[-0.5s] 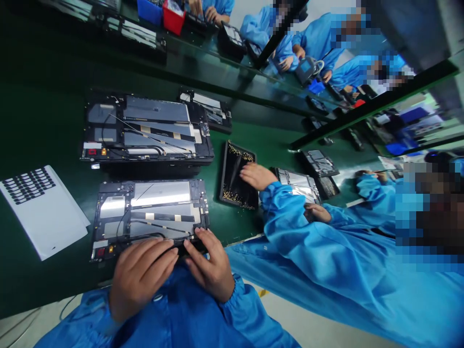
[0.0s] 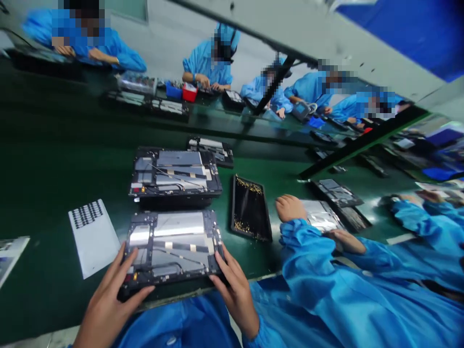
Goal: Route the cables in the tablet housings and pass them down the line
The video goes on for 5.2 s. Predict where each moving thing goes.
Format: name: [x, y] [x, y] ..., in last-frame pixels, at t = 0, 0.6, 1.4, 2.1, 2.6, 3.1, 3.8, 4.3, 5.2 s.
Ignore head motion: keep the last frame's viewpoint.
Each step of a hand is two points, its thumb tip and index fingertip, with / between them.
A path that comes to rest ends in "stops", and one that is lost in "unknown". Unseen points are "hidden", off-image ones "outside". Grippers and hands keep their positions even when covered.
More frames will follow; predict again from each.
black tablet housing with cables: [174, 247] [173, 170] [120, 145] [73, 123] stops
stack of black tablet housings: [175, 178] [175, 178] [115, 155] [79, 141] stops
black tablet housing with cables: [211, 150] [211, 150] [211, 150] [175, 129] [179, 133] [170, 151] [170, 257] [141, 258] [133, 249]
left hand: [143, 286]/[133, 252] [147, 196]/[131, 167] unknown
right hand: [217, 278]/[218, 255] [209, 196]/[213, 176] unknown

